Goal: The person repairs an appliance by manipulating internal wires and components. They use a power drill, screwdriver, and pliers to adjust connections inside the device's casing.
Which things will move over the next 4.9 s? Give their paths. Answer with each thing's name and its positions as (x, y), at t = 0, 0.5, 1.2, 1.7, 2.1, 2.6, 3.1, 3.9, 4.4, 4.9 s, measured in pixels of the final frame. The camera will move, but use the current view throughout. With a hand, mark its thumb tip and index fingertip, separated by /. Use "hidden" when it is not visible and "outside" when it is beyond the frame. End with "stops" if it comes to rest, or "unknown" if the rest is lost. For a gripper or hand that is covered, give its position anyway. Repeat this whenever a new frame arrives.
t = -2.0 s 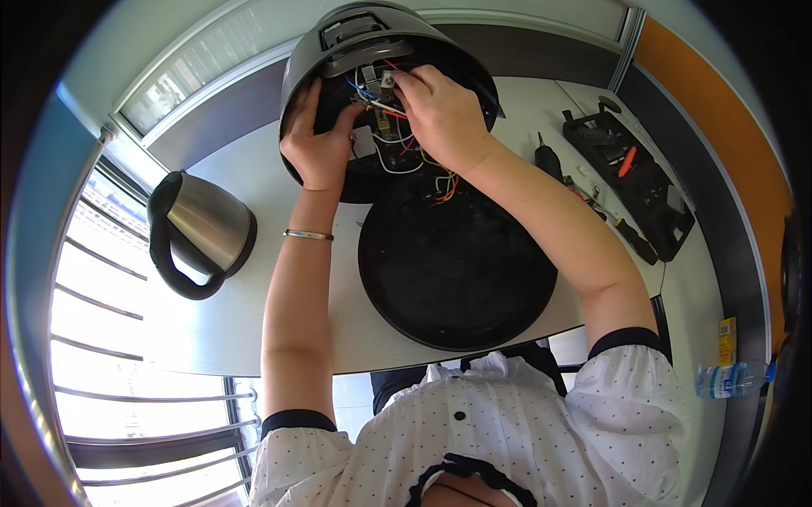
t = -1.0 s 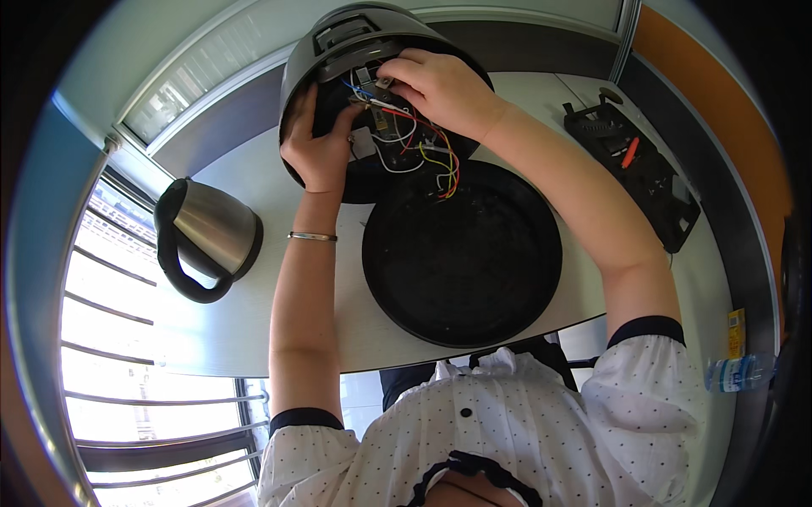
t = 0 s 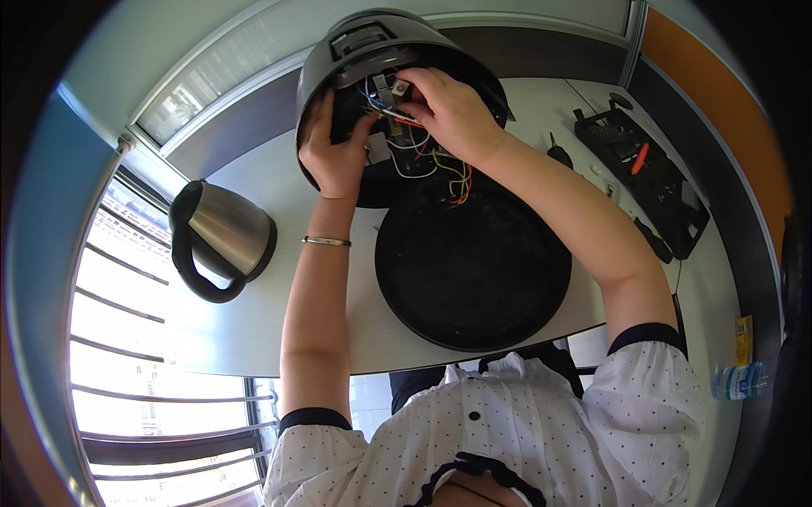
left hand: (372, 114)/(331, 90) (375, 114)/(332, 88) (386, 116)/(339, 84) (381, 114)/(338, 85) (378, 115)/(336, 87) (378, 112)/(336, 85) (383, 112)/(339, 84) (381, 113)/(340, 85) (386, 112)/(345, 82) (386, 109)/(345, 80)
right hand: (406, 104)/(403, 77) (411, 106)/(407, 78) (416, 108)/(412, 76) (415, 101)/(408, 82) (412, 93)/(406, 77) (414, 93)/(406, 83) (415, 102)/(409, 82) (414, 95)/(416, 82) (415, 90)/(421, 79) (420, 87)/(416, 78)

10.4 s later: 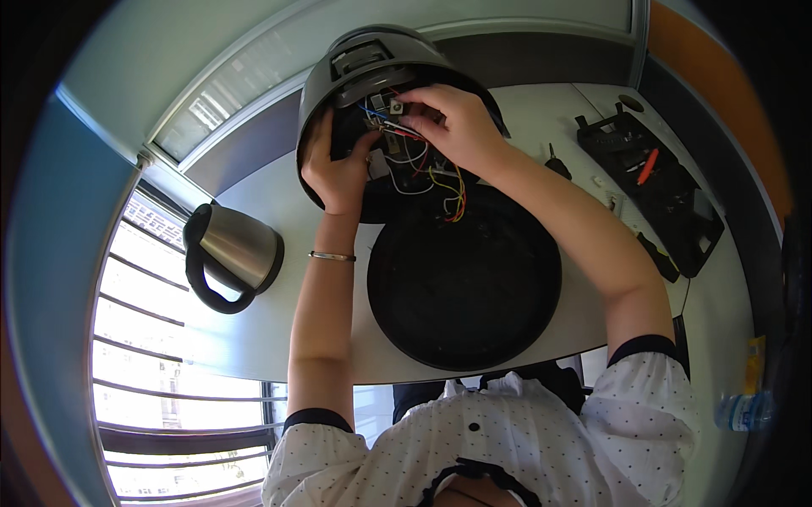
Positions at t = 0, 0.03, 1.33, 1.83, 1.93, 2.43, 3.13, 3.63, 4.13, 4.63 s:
gray rice cooker body with exposed wiring: (396, 112) (395, 112) (383, 121) (384, 120) (382, 119) (381, 115) (382, 116) (392, 116) (400, 119) (394, 132)
left hand: (374, 133)/(332, 110) (374, 133)/(332, 110) (374, 134)/(328, 113) (379, 131)/(333, 109) (379, 132)/(333, 107) (381, 137)/(333, 106) (378, 111)/(341, 95) (389, 132)/(344, 97) (397, 129)/(363, 83) (386, 149)/(351, 97)
right hand: (406, 119)/(402, 109) (405, 121)/(403, 112) (451, 92)/(462, 73) (488, 88)/(471, 66) (489, 88)/(473, 66) (488, 91)/(473, 67) (489, 93)/(475, 68) (495, 100)/(486, 80) (509, 129)/(496, 104) (506, 154)/(499, 118)

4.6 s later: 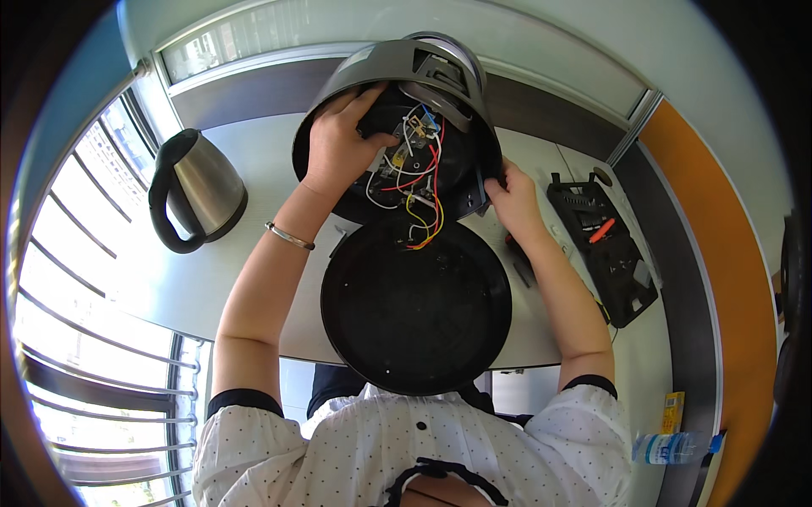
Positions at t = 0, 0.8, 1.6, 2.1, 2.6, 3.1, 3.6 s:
gray rice cooker body with exposed wiring: (401, 129) (387, 127) (399, 136) (394, 148) (396, 153) (399, 142) (403, 144)
left hand: (390, 142)/(384, 84) (396, 141)/(387, 86) (406, 105)/(422, 70) (423, 91)/(418, 86) (396, 102)/(401, 69) (348, 186)/(329, 192) (323, 173)/(315, 179)
right hand: (487, 182)/(490, 151) (460, 100)/(459, 90) (460, 103)/(458, 85) (460, 103)/(455, 79) (470, 97)/(471, 74) (487, 109)/(491, 82) (502, 141)/(514, 117)

